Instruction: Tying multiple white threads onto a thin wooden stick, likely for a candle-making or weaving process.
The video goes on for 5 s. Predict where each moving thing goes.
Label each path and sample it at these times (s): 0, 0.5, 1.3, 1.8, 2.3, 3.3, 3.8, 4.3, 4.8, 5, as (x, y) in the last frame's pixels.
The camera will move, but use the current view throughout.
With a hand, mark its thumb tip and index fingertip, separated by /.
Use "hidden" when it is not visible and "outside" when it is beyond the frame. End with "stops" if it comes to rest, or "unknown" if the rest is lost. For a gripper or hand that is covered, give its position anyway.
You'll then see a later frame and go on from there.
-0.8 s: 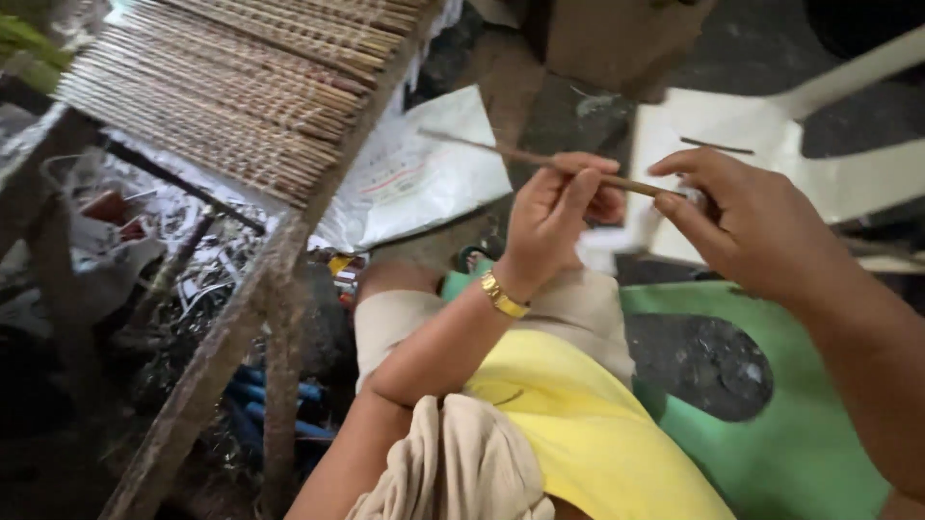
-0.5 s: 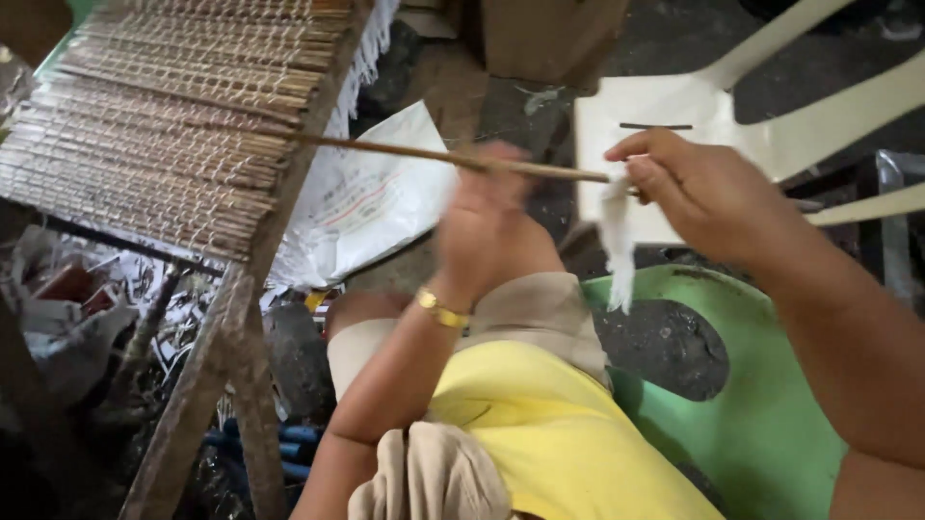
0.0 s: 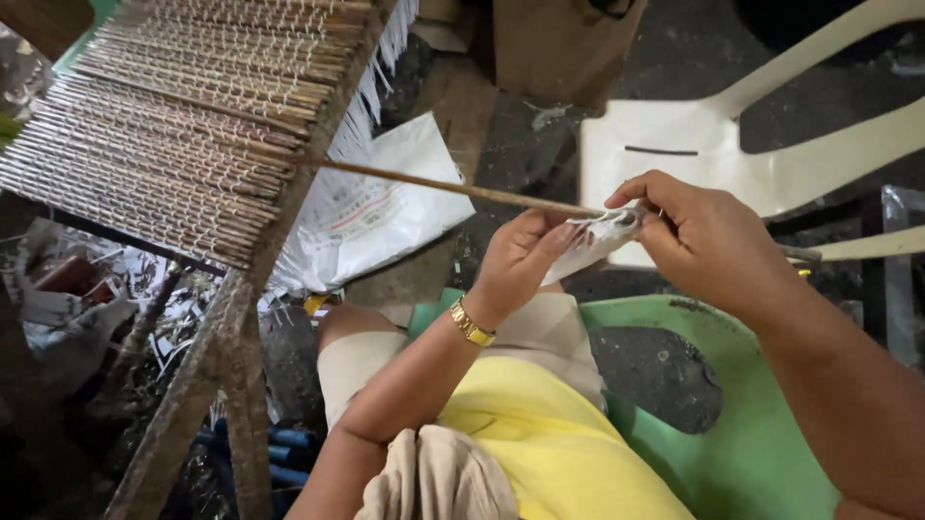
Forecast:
thin wooden stick: (484, 194) (482, 177) (476, 138) (501, 195) (539, 198) (528, 179) (522, 166) (514, 155) (535, 136) (492, 114)
bunch of white threads: (596, 241) (599, 246) (610, 243) (586, 255) (596, 258) (593, 241) (586, 240) (587, 237) (581, 228) (591, 227)
left hand: (572, 228)/(587, 222) (542, 213)/(567, 215) (576, 271)/(590, 269) (500, 221)/(499, 185) (513, 213)/(519, 190) (583, 232)/(582, 218) (591, 220)/(591, 229) (479, 158)/(496, 148) (492, 136)/(504, 168) (400, 125)/(421, 132)
right hand: (647, 216)/(617, 212) (624, 206)/(613, 208) (599, 231)/(599, 229) (590, 235)/(599, 214) (602, 215)/(602, 213) (619, 197)/(628, 206) (609, 199)/(630, 190) (624, 182)/(627, 177) (618, 171)/(623, 169) (657, 164)/(668, 156)

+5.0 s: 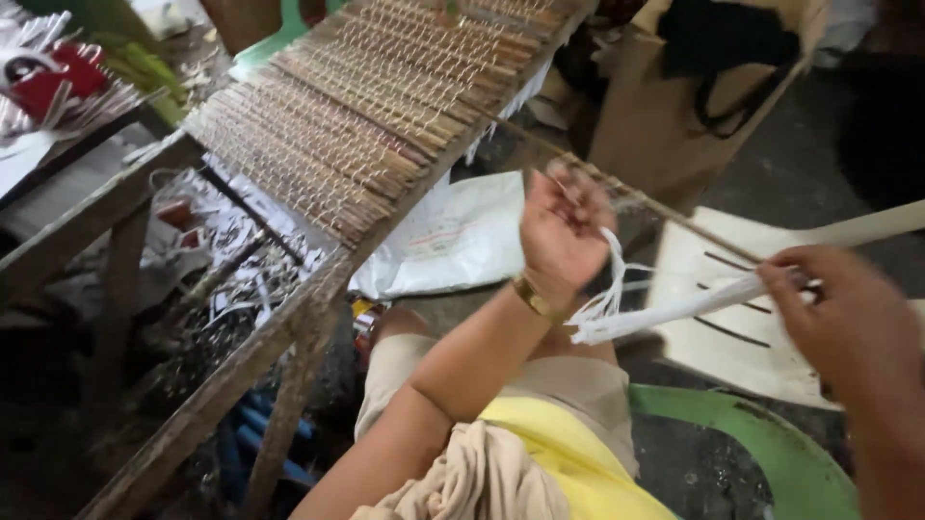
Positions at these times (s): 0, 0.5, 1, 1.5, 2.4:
thin wooden stick: (614, 183) (587, 176) (659, 170) (650, 227) (666, 227)
bunch of white threads: (679, 306) (710, 303) (745, 315) (733, 296) (699, 302)
left hand: (541, 170)/(559, 180) (524, 178)/(540, 176) (514, 254)/(517, 280) (708, 293)/(717, 285) (667, 247)/(665, 249)
right hand: (763, 266)/(773, 264) (781, 264)/(796, 266) (855, 257)/(869, 267) (779, 270)/(768, 274) (744, 274)/(741, 267)

